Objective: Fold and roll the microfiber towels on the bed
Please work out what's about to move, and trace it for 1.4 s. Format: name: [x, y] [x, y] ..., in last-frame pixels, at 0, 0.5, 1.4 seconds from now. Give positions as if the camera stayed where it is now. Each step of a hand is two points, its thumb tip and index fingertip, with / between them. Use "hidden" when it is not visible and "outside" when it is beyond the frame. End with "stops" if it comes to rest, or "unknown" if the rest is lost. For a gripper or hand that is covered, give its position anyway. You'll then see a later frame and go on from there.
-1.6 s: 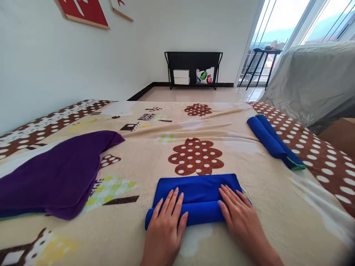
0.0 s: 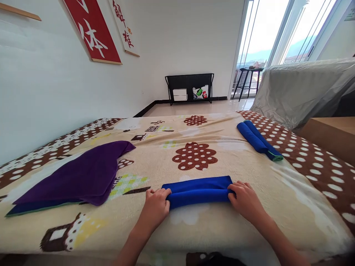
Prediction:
blue microfiber towel: [197, 192] [196, 188] [196, 180]
left hand: [164, 200]/[173, 197] [180, 201]/[181, 184] [188, 189]/[191, 175]
right hand: [232, 191]/[227, 193] [221, 194]/[214, 179] [205, 186]/[197, 172]

